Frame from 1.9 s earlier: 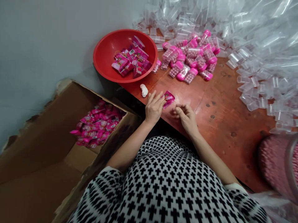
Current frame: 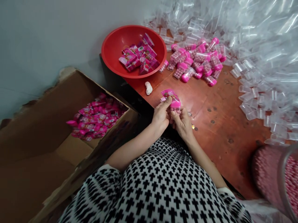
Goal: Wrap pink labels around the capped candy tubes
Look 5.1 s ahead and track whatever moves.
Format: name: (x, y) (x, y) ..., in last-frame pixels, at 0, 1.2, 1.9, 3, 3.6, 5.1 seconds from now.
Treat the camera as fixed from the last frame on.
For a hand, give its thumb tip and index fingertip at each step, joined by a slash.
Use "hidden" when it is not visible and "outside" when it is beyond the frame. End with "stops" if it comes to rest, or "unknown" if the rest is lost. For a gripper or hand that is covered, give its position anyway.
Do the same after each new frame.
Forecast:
pink-capped candy tube: (175, 109) (179, 111) (175, 116) (174, 113) (176, 112) hidden
pink label sleeve: (168, 95) (174, 98) (177, 104) (170, 99) (173, 105) hidden
left hand: (173, 95)/(172, 102) (178, 105)/(177, 112) (177, 112)/(175, 117) (174, 106)/(173, 111) (178, 113)/(176, 118) (168, 102)/(172, 100)
right hand: (173, 111)/(174, 112) (174, 113)/(174, 116) (185, 109)/(184, 107) (171, 118)/(172, 119) (173, 118)/(175, 118) (175, 105)/(181, 100)

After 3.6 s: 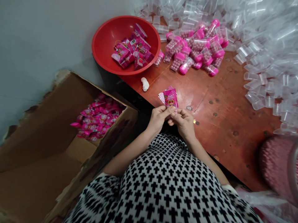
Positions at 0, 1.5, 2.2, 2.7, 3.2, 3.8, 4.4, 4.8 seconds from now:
pink-capped candy tube: (186, 66) (186, 66) (186, 66) (185, 65) (189, 73) (185, 79) (175, 104) (175, 104)
pink label sleeve: hidden (169, 93) (165, 95) (162, 92) (165, 96) (159, 97) (161, 91) (166, 88)
left hand: (176, 108)/(174, 113) (166, 97)/(170, 94) (165, 98)/(165, 101) (163, 93)/(162, 97) (167, 95)/(164, 100) (160, 96)/(157, 101) (164, 92)/(163, 94) (174, 94)/(170, 96)
right hand: (171, 113)/(174, 113) (173, 99)/(179, 94) (165, 97)/(168, 91) (189, 64)/(183, 61) (185, 80)/(191, 80) (182, 84)/(187, 85) (174, 109)/(175, 110) (172, 109)/(173, 113)

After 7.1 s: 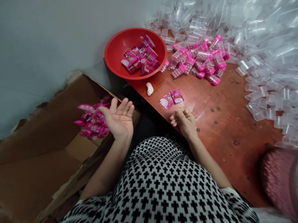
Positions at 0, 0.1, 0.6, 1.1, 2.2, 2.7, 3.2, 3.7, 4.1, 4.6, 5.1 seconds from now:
pink-capped candy tube: (198, 73) (198, 73) (198, 73) (198, 73) (192, 89) (172, 104) (173, 103) (177, 103) (171, 103) hidden hidden
pink label sleeve: (177, 96) (177, 96) (180, 95) (168, 95) (157, 94) (161, 93) (166, 91) (174, 94) (167, 97) hidden hidden
left hand: (103, 103)/(120, 97) (144, 97)/(144, 93) (180, 98)/(181, 96) (171, 98)/(169, 102) (156, 92)/(157, 95) (162, 93)/(163, 94) (173, 95)/(170, 98) (181, 102)/(178, 105) (175, 106)/(173, 109) (160, 99)/(156, 92) (169, 99)/(171, 98)
right hand: (177, 110)/(176, 114) (178, 109)/(177, 113) (190, 99)/(192, 100) (172, 89)/(175, 89) (191, 90)/(192, 92) (175, 106)/(173, 104) (175, 107)/(175, 104) (178, 105)/(180, 103) (173, 107)/(175, 106) (175, 104)/(175, 107) (179, 101)/(179, 104)

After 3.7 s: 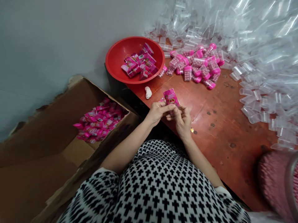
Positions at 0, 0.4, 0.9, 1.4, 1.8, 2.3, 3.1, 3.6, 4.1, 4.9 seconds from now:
pink-capped candy tube: (174, 106) (168, 106) hidden hidden hidden hidden hidden hidden hidden hidden
pink-capped candy tube: (188, 73) (188, 73) (188, 73) (188, 73) (188, 73) (188, 73) (188, 73) (188, 73) (182, 84) (169, 109)
pink label sleeve: (171, 98) (164, 101) hidden hidden hidden hidden hidden hidden hidden hidden
pink label sleeve: hidden hidden (167, 103) (167, 103) (167, 103) (167, 103) (167, 101) (162, 101) (158, 101) (165, 96)
left hand: (177, 105)/(175, 108) (172, 109)/(170, 112) (158, 102)/(154, 96) (167, 102)/(169, 101) (166, 103)/(167, 104) (152, 92)/(153, 89) (165, 103)/(166, 99) unknown
right hand: (175, 108)/(176, 106) (169, 110)/(173, 109) (172, 107)/(172, 110) (176, 104)/(176, 108) (174, 104)/(175, 108) (170, 107)/(171, 110) (169, 100)/(174, 96) (172, 84)/(176, 84) unknown

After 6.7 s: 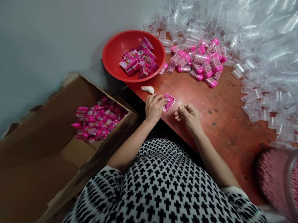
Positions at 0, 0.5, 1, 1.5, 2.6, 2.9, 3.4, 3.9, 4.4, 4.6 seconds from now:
pink-capped candy tube: (184, 69) (184, 69) (183, 79) (183, 92) (171, 110) (173, 111) (175, 111) (173, 110) (174, 114) (174, 114)
pink label sleeve: (168, 102) (169, 99) (166, 103) (156, 97) (166, 94) (170, 93) (173, 96) (168, 97) (170, 101) (170, 102)
left hand: (166, 103)/(167, 100) (168, 102)/(166, 95) (167, 104)/(165, 108) (154, 97)/(155, 99) (172, 99)/(170, 107) (174, 100)/(171, 107) (180, 106)/(176, 110) (182, 108)/(176, 113) (176, 107)/(173, 115) (175, 109)/(174, 115)
right hand: (179, 107)/(179, 110) (173, 98)/(177, 93) (187, 71)/(185, 71) (181, 94)/(181, 99) (170, 113)/(169, 117) (171, 113)/(167, 117) (172, 113)/(171, 118) (170, 114)/(171, 121) (169, 116)/(169, 122) (171, 116)/(169, 123)

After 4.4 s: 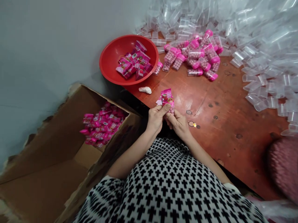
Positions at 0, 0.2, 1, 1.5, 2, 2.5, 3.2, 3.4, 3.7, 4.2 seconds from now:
pink-capped candy tube: (170, 110) (170, 111) (167, 114) (167, 112) (162, 122) (161, 117) stops
pink label sleeve: (167, 98) (166, 100) (163, 105) (164, 102) (161, 111) (160, 105) (158, 103) (158, 105) (159, 105) (158, 102)
left hand: (171, 104)/(170, 112) (171, 105)/(171, 112) (171, 110)/(169, 114) (167, 108)/(168, 113) (170, 119)/(169, 125) (163, 110)/(162, 111) (160, 111)/(163, 114) (164, 112)/(165, 117) (166, 115)/(165, 120) (159, 109)/(165, 110)
right hand: (166, 113)/(168, 119) (168, 113)/(167, 120) (164, 118)/(167, 123) (165, 116)/(168, 123) (162, 126)/(167, 134) (163, 122)/(166, 126) (162, 119)/(163, 126) (162, 120)/(164, 126) (163, 119)/(164, 126) (167, 118)/(163, 122)

